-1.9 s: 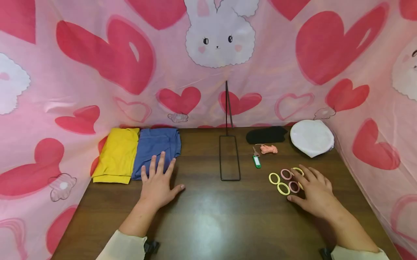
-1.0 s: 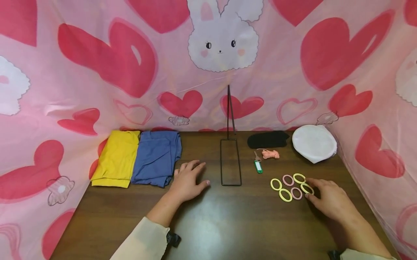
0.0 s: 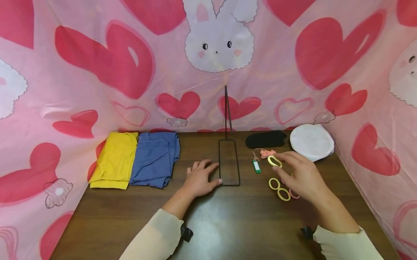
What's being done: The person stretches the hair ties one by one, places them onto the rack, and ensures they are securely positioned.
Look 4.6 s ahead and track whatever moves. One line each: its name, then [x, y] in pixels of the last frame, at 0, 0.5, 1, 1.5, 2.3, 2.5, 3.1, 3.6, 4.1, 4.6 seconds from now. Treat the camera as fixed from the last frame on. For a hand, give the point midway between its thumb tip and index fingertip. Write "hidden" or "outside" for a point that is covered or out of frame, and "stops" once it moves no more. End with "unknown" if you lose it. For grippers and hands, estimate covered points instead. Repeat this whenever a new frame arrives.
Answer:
yellow hair tie: [275, 162] [259, 152] [245, 143] [236, 137] [235, 130] [235, 125] [231, 108] [230, 98] [226, 93] [226, 93]
right hand: [276, 163] [260, 155] [245, 146] [236, 138] [234, 133] [234, 127] [231, 110] [230, 98] [233, 95] [243, 111]

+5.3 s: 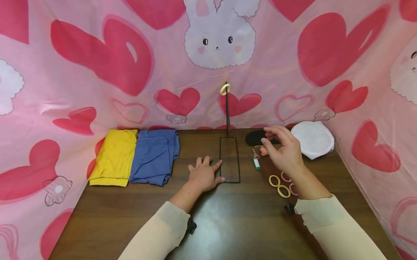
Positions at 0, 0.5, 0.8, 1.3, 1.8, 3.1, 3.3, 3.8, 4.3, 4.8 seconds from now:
yellow hair tie: hidden hidden [296, 175] [296, 175] [297, 173] [276, 155] [272, 152] [256, 146] [245, 139] [236, 136]
right hand: [264, 135] [281, 153] [288, 162] [297, 173] [298, 173] [278, 158] [274, 155] [257, 148] [245, 142] [236, 137]

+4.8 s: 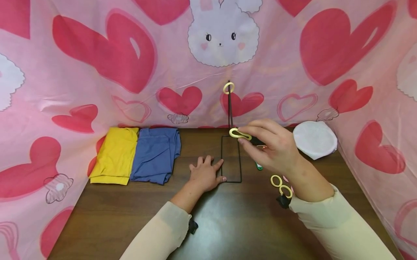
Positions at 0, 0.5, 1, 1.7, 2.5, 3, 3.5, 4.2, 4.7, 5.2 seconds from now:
yellow hair tie: [240, 134] [239, 127] [236, 113] [233, 98] [230, 92] stops
right hand: [239, 136] [238, 128] [235, 114] [233, 97] [234, 92] [238, 106] [246, 121] [261, 138] [274, 151] [286, 167]

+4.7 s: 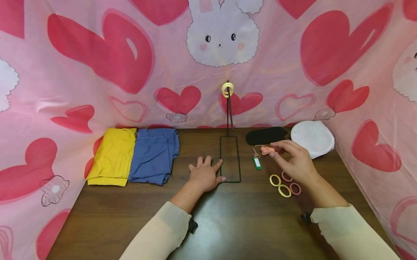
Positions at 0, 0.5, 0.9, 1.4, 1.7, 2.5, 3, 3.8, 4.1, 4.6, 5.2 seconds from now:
pink hair tie: [287, 176] [287, 176] [287, 176] [287, 175] [287, 175] [282, 171] [272, 166] [255, 154] [251, 150] [246, 142] [241, 131]
right hand: [273, 151] [285, 167] [289, 175] [287, 176] [287, 174] [282, 169] [273, 165] [256, 154] [250, 151] [246, 141] [240, 132]

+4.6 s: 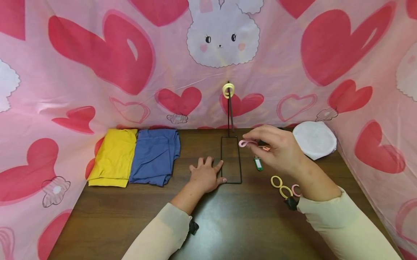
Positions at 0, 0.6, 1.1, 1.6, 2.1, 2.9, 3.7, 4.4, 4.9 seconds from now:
pink hair tie: [246, 143] [241, 133] [236, 131] [236, 122] [236, 107] [233, 95] [228, 93] stops
right hand: [247, 142] [240, 133] [237, 132] [237, 124] [236, 108] [233, 93] [245, 118] [255, 141] [263, 156]

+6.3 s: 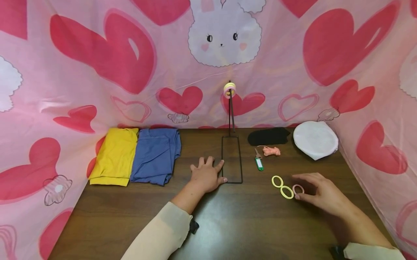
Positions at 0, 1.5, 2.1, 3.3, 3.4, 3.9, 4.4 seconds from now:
pink hair tie: [298, 191] [289, 173] [276, 165] [250, 147] [248, 145] [242, 135] [239, 129]
right hand: [296, 188] [292, 172] [277, 167] [251, 147] [249, 145] [243, 135] [239, 128]

